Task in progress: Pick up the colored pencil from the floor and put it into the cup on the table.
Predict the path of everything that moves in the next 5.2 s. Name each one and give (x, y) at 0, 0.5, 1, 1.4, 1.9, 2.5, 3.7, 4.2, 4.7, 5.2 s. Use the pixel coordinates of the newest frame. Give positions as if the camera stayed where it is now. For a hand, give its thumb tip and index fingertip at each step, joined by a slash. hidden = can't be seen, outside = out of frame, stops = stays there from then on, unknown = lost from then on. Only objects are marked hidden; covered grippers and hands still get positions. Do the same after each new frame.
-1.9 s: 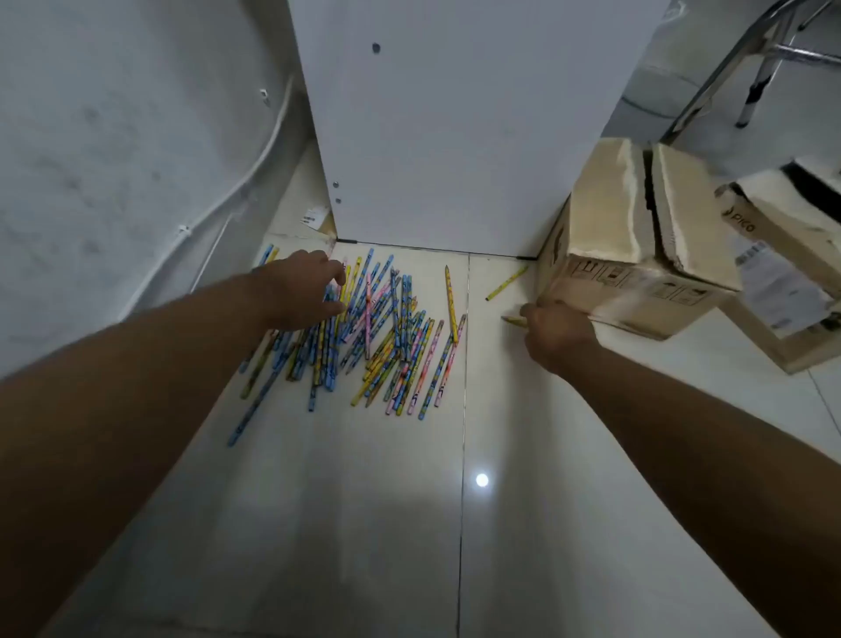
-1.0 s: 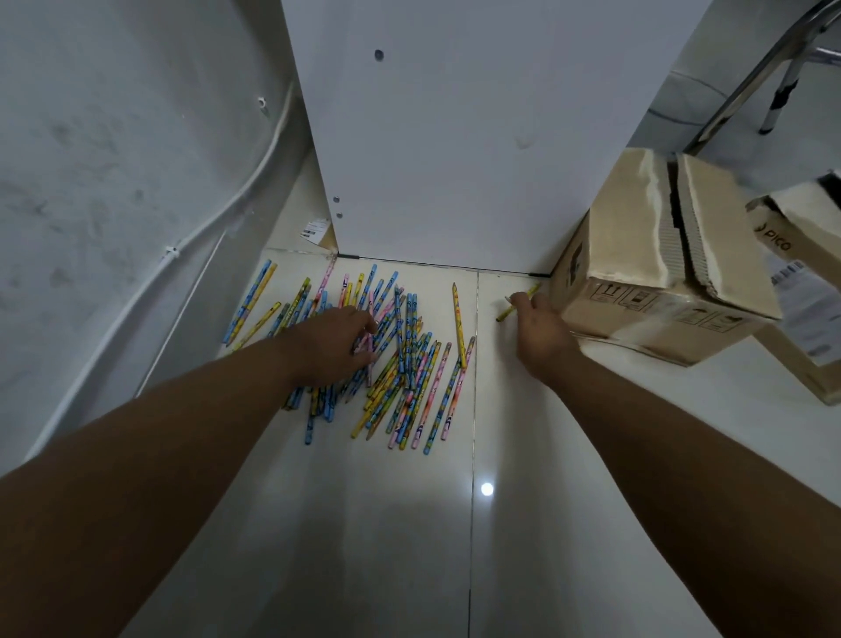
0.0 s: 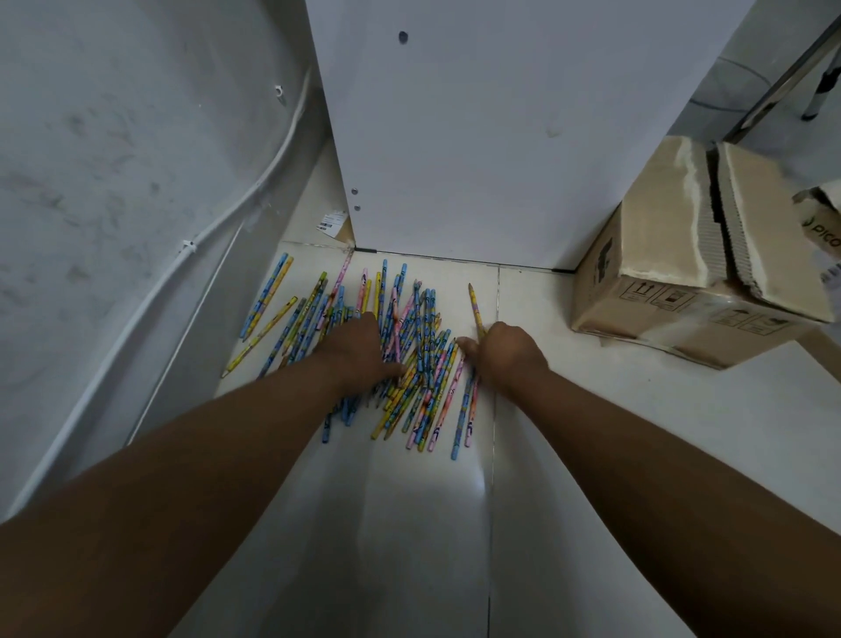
bunch of yellow and pink pencils: (481, 332) (496, 330) (496, 345) (480, 334) (500, 307) (450, 342) (543, 367) (563, 345) hidden hidden
pink pencil: (394, 331) (397, 324) (426, 286) (469, 323) (484, 328) hidden hidden hidden hidden hidden
bunch of blue pencils: hidden hidden hidden hidden hidden hidden (428, 323) (390, 300) hidden hidden
left hand: (406, 368)/(371, 328) (379, 348)/(374, 347) (411, 293)/(414, 323) (448, 313)/(456, 341) (458, 307)/(455, 367) (393, 218)/(405, 245) (426, 328)/(421, 314) (405, 292)/(406, 332) unknown
right hand: (462, 337)/(490, 347) (491, 332)/(495, 338) (458, 284)/(456, 321) (457, 287)/(457, 319) (502, 242)/(501, 276) (415, 301)/(427, 332) (532, 322)/(517, 333) (530, 282)/(543, 304) unknown

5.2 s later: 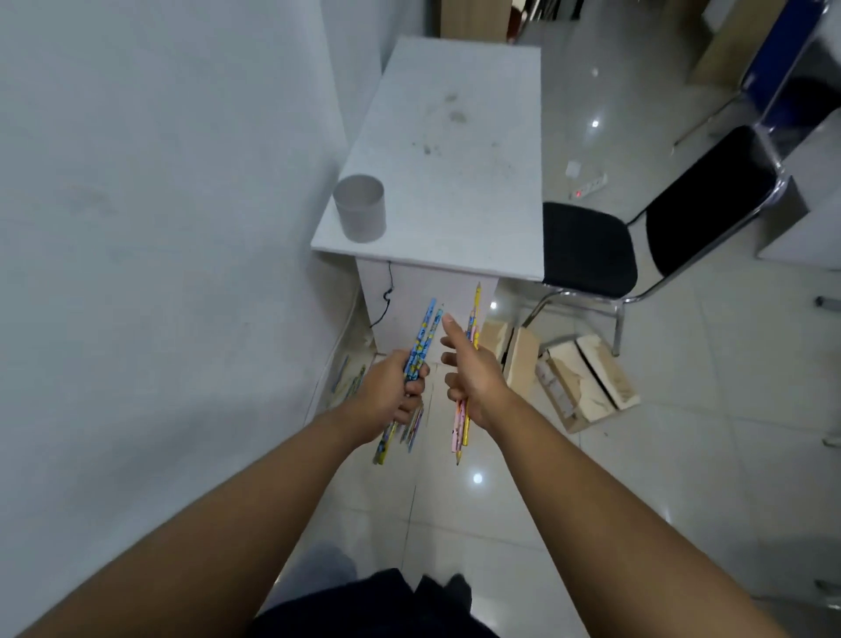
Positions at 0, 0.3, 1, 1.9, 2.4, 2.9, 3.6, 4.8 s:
bunch of yellow and pink pencils: (467, 379) (451, 343) (415, 235) (398, 187) (378, 192) (374, 172) (390, 178) (359, 210)
bunch of blue pencils: (411, 371) (417, 335) (383, 216) (384, 166) (364, 169) (362, 150) (377, 154) (347, 179)
left hand: (411, 355)/(421, 375) (415, 315)/(424, 337) (371, 205)/(369, 226) (351, 174)/(382, 189) (358, 168)/(380, 165) (342, 163)/(356, 165) (348, 182)/(346, 176) (331, 188)/(331, 180)
right hand: (447, 314)/(439, 342) (417, 282)/(410, 315) (379, 174)/(373, 192) (387, 121)/(377, 137) (357, 130)/(352, 145) (354, 111)/(350, 119) (368, 123)/(366, 131) (351, 161)/(347, 150)

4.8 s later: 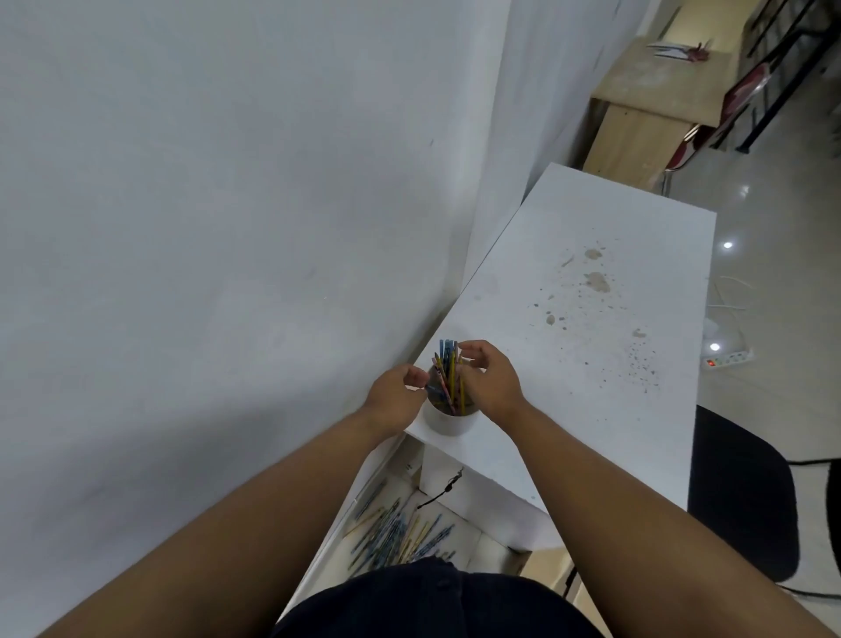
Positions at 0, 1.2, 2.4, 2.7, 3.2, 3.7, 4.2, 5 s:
left hand: (424, 391)/(427, 381) (390, 574)/(387, 558) outside (381, 632)/(382, 629) (389, 612)/(391, 608) (415, 585)/(416, 582) (436, 563)/(439, 553) (432, 567)/(425, 561)
right hand: (459, 365)/(458, 349) (490, 596)/(487, 578) outside outside (437, 630)/(441, 629) (444, 599)/(447, 598) (442, 593)/(449, 600) (452, 581)/(447, 594)

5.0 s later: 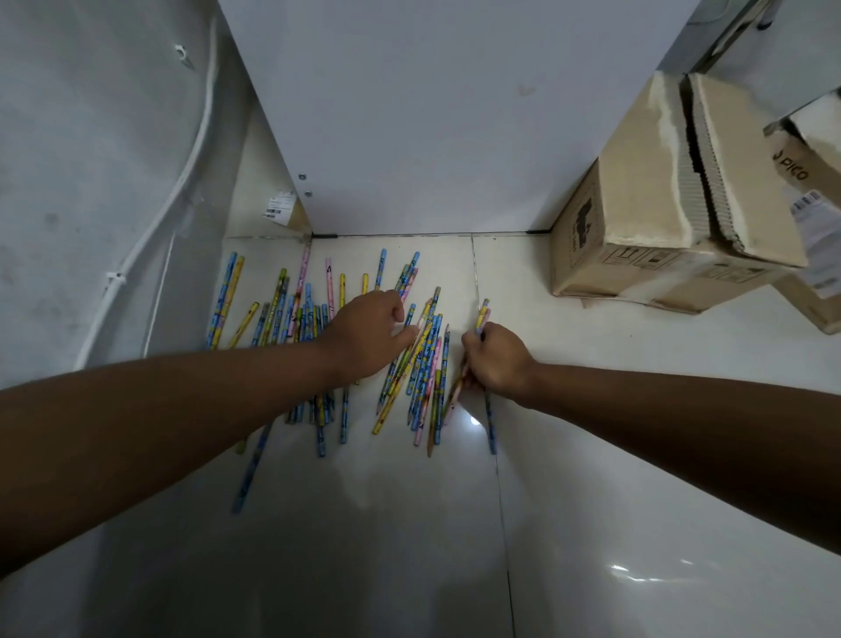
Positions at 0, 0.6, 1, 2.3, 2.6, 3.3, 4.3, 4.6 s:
bunch of pink, yellow and blue pencils: (476, 362) (458, 366) (489, 360) (499, 302) (499, 298) (488, 290) hidden hidden
bunch of blue and pink pencils: (401, 292) (397, 308) (403, 321) (421, 307) (432, 321) (417, 309) hidden hidden
left hand: (417, 327)/(396, 328) (420, 361)/(385, 314) (413, 343)/(392, 330) (424, 311)/(429, 325) (441, 328)/(444, 339) (435, 295)/(440, 309) unknown
right hand: (466, 331)/(469, 359) (423, 368)/(451, 363) (453, 319)/(468, 344) (460, 242)/(456, 270) (465, 254)/(464, 263) (463, 244)/(464, 271) unknown

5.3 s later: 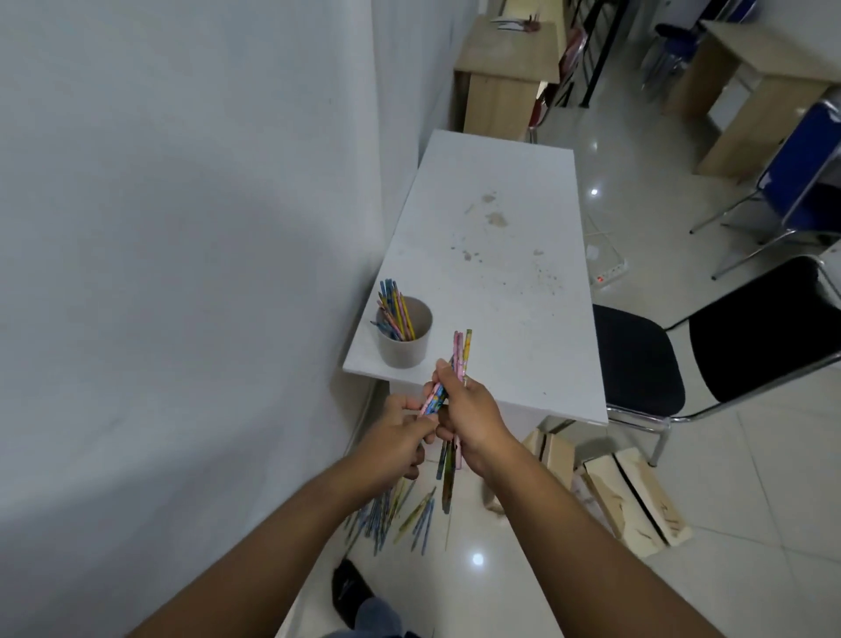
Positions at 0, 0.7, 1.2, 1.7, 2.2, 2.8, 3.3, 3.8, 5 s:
bunch of pink, yellow and blue pencils: (455, 414) (447, 329) (421, 271) (403, 317) stops
bunch of blue and pink pencils: (428, 408) (439, 331) (417, 272) (400, 317) stops
left hand: (433, 416)/(426, 412) (397, 350)/(400, 355) (387, 313)/(388, 315) (388, 315)/(390, 317) (374, 318)/(377, 317) (363, 369)/(366, 376) (380, 400)/(383, 415) (382, 479)/(389, 491) (378, 493)/(379, 503)
right hand: (439, 364)/(428, 390) (443, 283)/(432, 300) (405, 236)/(401, 258) (399, 276)/(398, 274) (411, 279)/(416, 272) (429, 369)/(436, 361) (475, 419)/(483, 409) (514, 507)/(518, 491) (457, 523)/(462, 512)

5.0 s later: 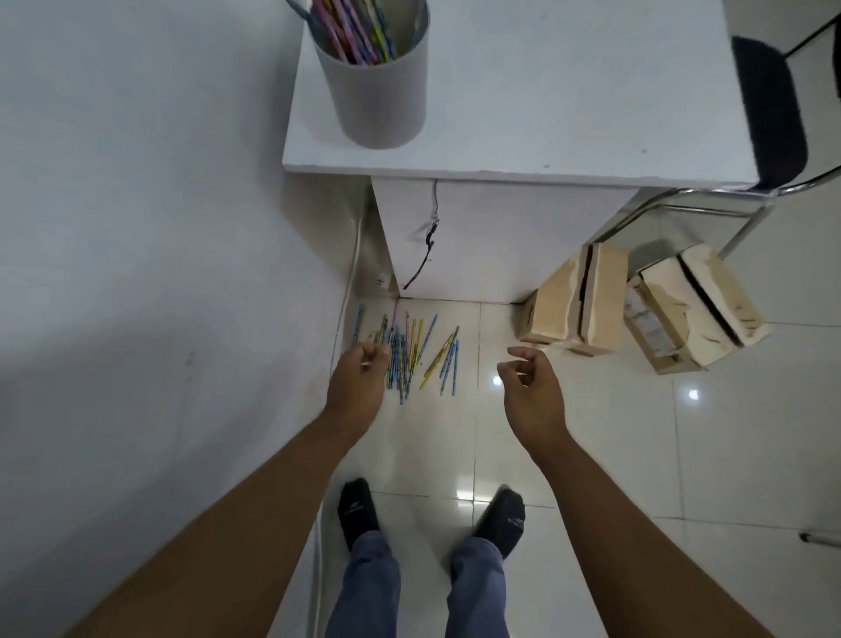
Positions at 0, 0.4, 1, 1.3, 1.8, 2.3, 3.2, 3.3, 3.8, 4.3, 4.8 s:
bunch of blue and yellow pencils: (445, 359) (445, 359) (445, 359) (445, 359) (450, 362) (456, 360) (441, 353) (441, 352) (444, 352) (455, 338) (454, 334)
bunch of pink, yellow and blue pencils: (415, 342) (415, 342) (415, 342) (415, 342) (415, 342) (415, 342) (420, 343) (421, 341) (422, 341) (420, 331) (424, 321)
left hand: (384, 346)/(389, 358) (399, 352)/(403, 361) (420, 349)/(419, 347) (437, 329)/(437, 327) (429, 347)/(430, 345) (419, 332)/(422, 333) (427, 352)/(410, 348) (427, 353)/(414, 349) (424, 347)/(414, 348) (422, 333)/(419, 339) (430, 321)/(427, 333)
right hand: (504, 365)/(510, 351) (461, 361)/(465, 353) (460, 348)/(463, 345) (454, 347)/(460, 348) (444, 359)/(456, 363) (451, 358)/(458, 356) (427, 351)/(441, 348) (428, 350)/(440, 349) (437, 338)/(443, 351) (453, 330)/(449, 333) (443, 320)/(449, 331)

